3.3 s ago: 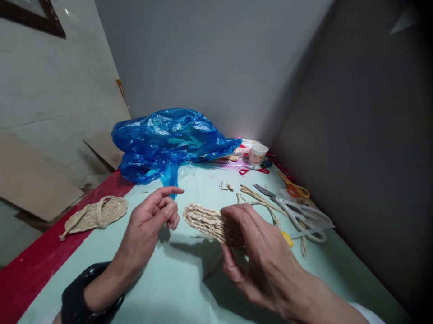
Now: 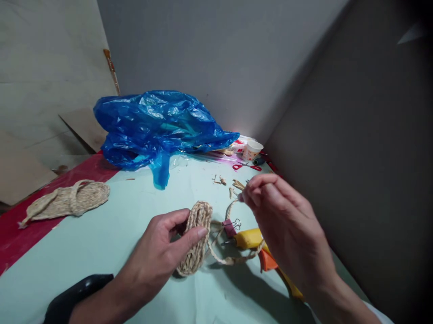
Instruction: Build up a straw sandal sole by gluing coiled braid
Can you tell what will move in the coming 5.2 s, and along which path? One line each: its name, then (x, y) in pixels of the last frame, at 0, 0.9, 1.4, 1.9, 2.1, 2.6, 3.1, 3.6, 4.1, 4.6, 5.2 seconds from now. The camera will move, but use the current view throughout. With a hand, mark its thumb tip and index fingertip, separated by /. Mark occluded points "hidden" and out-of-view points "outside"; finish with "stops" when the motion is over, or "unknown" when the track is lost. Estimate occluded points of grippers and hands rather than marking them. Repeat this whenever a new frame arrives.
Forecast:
coiled straw sandal sole: (195, 238) (204, 243) (193, 232) (183, 212) (185, 218) (196, 228) (192, 230) (191, 232) (191, 233) (189, 228) (190, 218)
straw braid tail with pink clip: (233, 260) (230, 264) (226, 248) (227, 221) (228, 221) (258, 197) stops
left hand: (210, 225)/(202, 239) (212, 234)/(209, 244) (204, 214)/(205, 210) (186, 193)/(189, 192) (186, 197)/(190, 191) (200, 212)/(201, 199) (201, 214)/(198, 216) (198, 214)/(197, 216) (201, 216)/(199, 220) (197, 212)/(194, 211) (185, 206)/(195, 204)
right hand: (269, 185)/(254, 193) (216, 219)/(213, 224) (239, 194)/(229, 180) (260, 181)/(272, 213) (244, 194)/(253, 216) (234, 225)/(213, 218) (217, 244)/(196, 234) (219, 236)/(201, 227) (214, 235)/(205, 240) (207, 244)/(203, 235) (203, 240)/(200, 226)

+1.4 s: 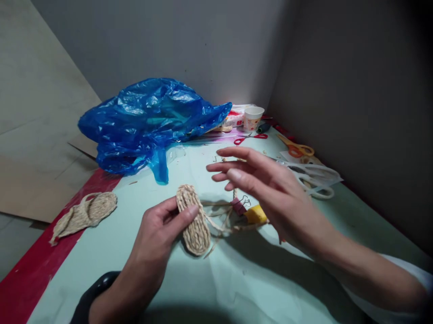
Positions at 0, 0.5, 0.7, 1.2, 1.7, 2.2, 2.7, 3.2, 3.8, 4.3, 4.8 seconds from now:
coiled straw sandal sole: (194, 221) (176, 204) (179, 210) (191, 217) (187, 220) (187, 222) (188, 222) (187, 218) (188, 207) (207, 196) (206, 223)
straw braid tail with pink clip: (233, 229) (227, 202) (228, 202) (255, 168) (254, 167) (257, 169) (259, 170) (260, 172) (258, 171) (263, 169) (259, 173)
left hand: (200, 201)/(204, 195) (174, 184)/(179, 183) (176, 189)/(179, 181) (191, 200)/(193, 186) (195, 202)/(193, 204) (192, 202)/(193, 204) (196, 203)/(196, 208) (192, 200)/(190, 200) (180, 197)/(191, 193) (154, 184)/(156, 179) (177, 189)/(184, 195)
right hand: (226, 171)/(216, 158) (249, 149)/(275, 181) (233, 169)/(251, 191) (234, 205)/(207, 203) (217, 229)/(191, 223) (218, 219)/(196, 215) (211, 220)/(206, 226) (208, 230)/(203, 222) (207, 226)/(200, 213) (228, 210)/(216, 191) (241, 232)/(214, 208)

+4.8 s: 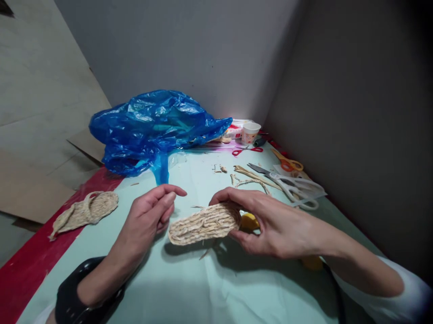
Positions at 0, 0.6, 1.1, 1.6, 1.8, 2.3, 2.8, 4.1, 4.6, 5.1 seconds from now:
coiled straw sandal sole: (205, 224) (206, 226) (192, 213) (189, 223) (182, 228) (198, 205) (177, 246) (180, 297) (192, 312) (194, 299)
straw braid tail with pink clip: (254, 182) (255, 182) (229, 174) (230, 173) (232, 174) (238, 173) (218, 175) (195, 200) (197, 211) (194, 219)
left hand: (181, 191)/(186, 198) (208, 214)/(205, 231) (188, 203)/(190, 218) (190, 209)/(190, 201) (176, 201)/(184, 193) (156, 192)/(151, 186) (135, 256)/(161, 245) outside/(170, 285) outside outside/(191, 300)
right hand: (236, 234)/(214, 211) (228, 231)/(206, 203) (187, 232)/(198, 252) (181, 236)/(193, 261) (181, 242)/(190, 263) (194, 213)/(205, 242) (173, 260)/(202, 289) (190, 283)/(173, 262) (210, 277)/(178, 281) (191, 313)/(170, 287)

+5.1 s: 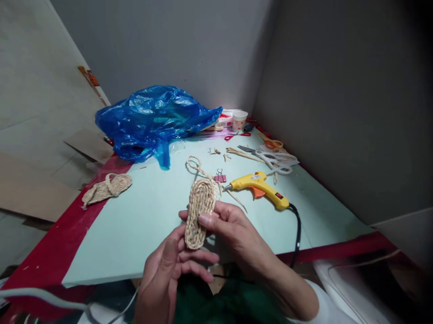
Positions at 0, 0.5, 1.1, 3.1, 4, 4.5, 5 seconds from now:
coiled straw sandal sole: (200, 212) (190, 228) (186, 213) (198, 203) (193, 207) stops
left hand: (178, 227)/(198, 223) (194, 207)/(195, 198) (196, 204)/(204, 203) unknown
right hand: (199, 213)/(184, 213) (187, 225)/(186, 232) (195, 224)/(184, 235) (205, 213)/(200, 234) (211, 232)/(198, 230) (218, 211)/(210, 217) (193, 240)/(195, 231)

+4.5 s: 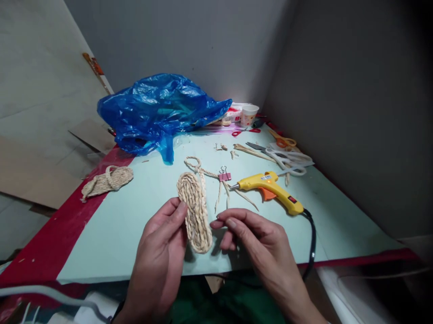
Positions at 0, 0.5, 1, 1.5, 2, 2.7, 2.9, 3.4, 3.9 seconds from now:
coiled straw sandal sole: (195, 212) (195, 209) (188, 220) (198, 220) (187, 211) (187, 211) (170, 197) (138, 61) (175, 105)
straw braid tail with pink clip: (195, 166) (199, 165) (193, 165) (194, 164) (205, 156) (211, 151) (208, 133) outside (245, 73)
left hand: (190, 197)/(190, 195) (192, 200)/(189, 201) (193, 199)/(189, 194) (203, 197)/(201, 187) (195, 189)/(193, 181) (196, 189)/(198, 185) (183, 176)/(183, 172) (155, 31)/(144, 9) (187, 75)/(183, 80)
right hand: (226, 214)/(217, 220) (197, 248)/(199, 235) (192, 257)/(192, 253) (217, 182)/(203, 164) (212, 169)/(209, 164) (217, 173)/(213, 142) (218, 135)/(203, 93) outside (263, 67)/(250, 59)

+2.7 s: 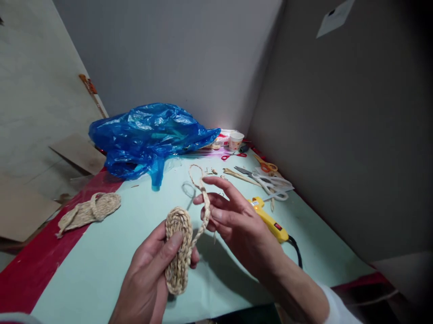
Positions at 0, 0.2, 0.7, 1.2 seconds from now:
coiled straw sandal sole: (178, 250) (163, 238) (144, 128) (172, 149)
straw braid tail with pink clip: (202, 188) (200, 174) (210, 43) (230, 124)
left hand: (188, 225)/(189, 219) (176, 216)/(175, 208) (160, 107)/(153, 95) (183, 127)/(180, 129)
right hand: (209, 211)/(204, 179) (209, 180)/(196, 137) (214, 20)/(197, 6) (244, 122)/(233, 113)

